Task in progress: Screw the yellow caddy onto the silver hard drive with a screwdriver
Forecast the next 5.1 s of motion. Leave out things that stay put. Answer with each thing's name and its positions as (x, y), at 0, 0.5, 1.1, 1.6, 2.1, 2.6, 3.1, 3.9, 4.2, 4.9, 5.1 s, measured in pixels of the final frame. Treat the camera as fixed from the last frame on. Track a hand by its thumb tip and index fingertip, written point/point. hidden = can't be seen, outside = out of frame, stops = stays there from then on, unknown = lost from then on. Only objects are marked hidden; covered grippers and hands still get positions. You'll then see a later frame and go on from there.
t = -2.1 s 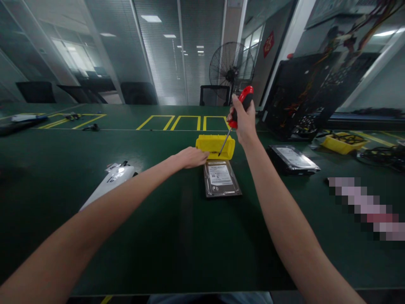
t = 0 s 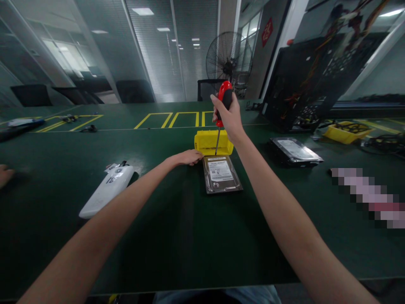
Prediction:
red and black screwdriver: (222, 111) (220, 114) (218, 114) (216, 115) (216, 116) (217, 116) (217, 118) (216, 117) (214, 115) (209, 119) (209, 119)
right hand: (217, 95)/(217, 96) (213, 98)/(213, 95) (211, 100)/(211, 96) (207, 103)/(210, 96) (208, 103)/(211, 99) (208, 105)/(210, 99) (208, 104)/(211, 100) (210, 102)/(213, 97) (208, 104)/(212, 95) (201, 109)/(206, 99) (201, 108)/(207, 100)

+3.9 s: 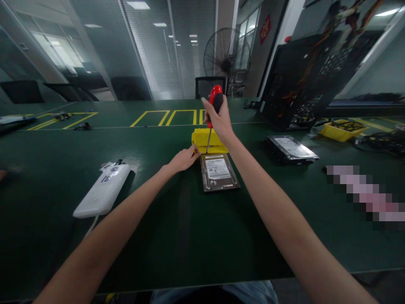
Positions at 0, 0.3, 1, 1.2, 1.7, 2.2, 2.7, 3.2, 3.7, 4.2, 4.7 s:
red and black screwdriver: (213, 113) (211, 111) (205, 115) (206, 115) (205, 116) (203, 116) (197, 115) (193, 116) (198, 115) stops
left hand: (200, 154)/(198, 154) (200, 152)/(199, 156) (199, 153)/(198, 157) (199, 153)/(198, 157) (198, 154)/(198, 157) (198, 155)/(197, 158) (198, 155)/(197, 158) (198, 154)/(198, 157) (191, 148)/(191, 151) (191, 151)/(189, 145) (192, 152)/(191, 148)
right hand: (207, 98)/(210, 94) (205, 99)/(208, 91) (197, 105)/(203, 95) (197, 105)/(204, 97) (197, 106)/(203, 97) (194, 108)/(201, 99) (186, 112)/(190, 102) (185, 119)/(187, 105) (186, 118)/(195, 96) (192, 105)/(195, 88) (193, 103)/(195, 89)

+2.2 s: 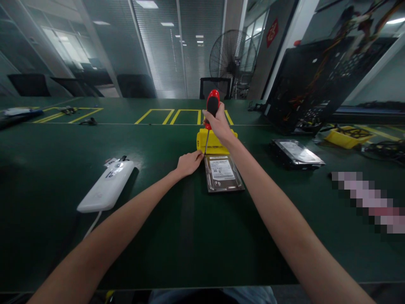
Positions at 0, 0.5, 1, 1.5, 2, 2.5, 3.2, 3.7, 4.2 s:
red and black screwdriver: (210, 116) (205, 115) (201, 116) (206, 115) (208, 115) stops
left hand: (203, 155)/(202, 158) (203, 155)/(201, 158) (203, 154)/(202, 157) (196, 148)/(196, 150) (196, 151)/(194, 144) (197, 152)/(196, 148) (202, 152)/(200, 149) (201, 156)/(204, 155) (199, 156)/(204, 155)
right hand: (202, 108)/(210, 99) (194, 111)/(198, 102) (193, 118)/(195, 104) (194, 118)/(204, 96) (202, 105)/(205, 88) (202, 102)/(205, 89) (212, 92)/(204, 86) (210, 93)/(206, 86) (215, 91)/(207, 91)

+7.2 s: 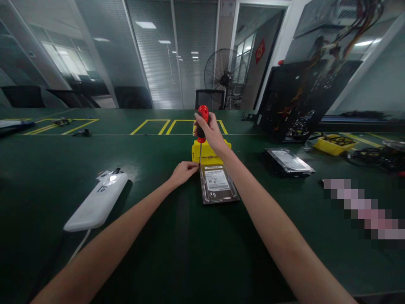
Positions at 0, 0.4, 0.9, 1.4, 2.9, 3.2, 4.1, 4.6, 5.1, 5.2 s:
right hand: (197, 113)/(200, 110) (194, 117)/(200, 110) (193, 116)/(195, 112) (195, 116)/(195, 114) (203, 110)/(195, 108) (199, 114)/(202, 108) (206, 112)/(199, 106) (204, 114)/(197, 106) stops

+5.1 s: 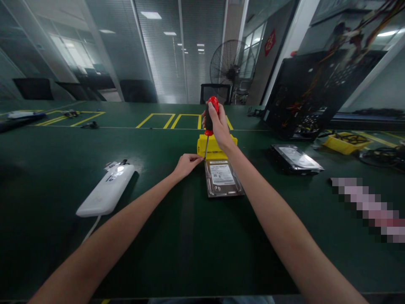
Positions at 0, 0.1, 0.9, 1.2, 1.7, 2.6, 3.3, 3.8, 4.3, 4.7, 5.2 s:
right hand: (211, 106)/(204, 100) (210, 106)/(204, 101) (204, 110)/(206, 100) (201, 114)/(211, 98) (197, 114)/(204, 98) (198, 111)/(202, 98) stops

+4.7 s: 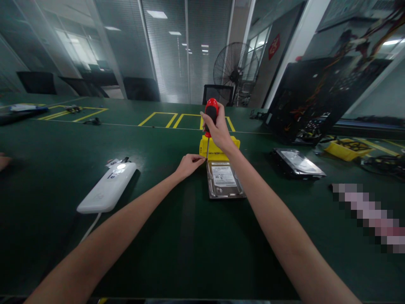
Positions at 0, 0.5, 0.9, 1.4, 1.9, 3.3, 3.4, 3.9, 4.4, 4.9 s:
right hand: (204, 112)/(210, 100) (205, 112)/(211, 99) (204, 113)/(211, 100) (210, 109)/(209, 105) (204, 111)/(209, 105) (209, 104)/(209, 105) (214, 101)/(206, 104) (220, 100)/(210, 102) stops

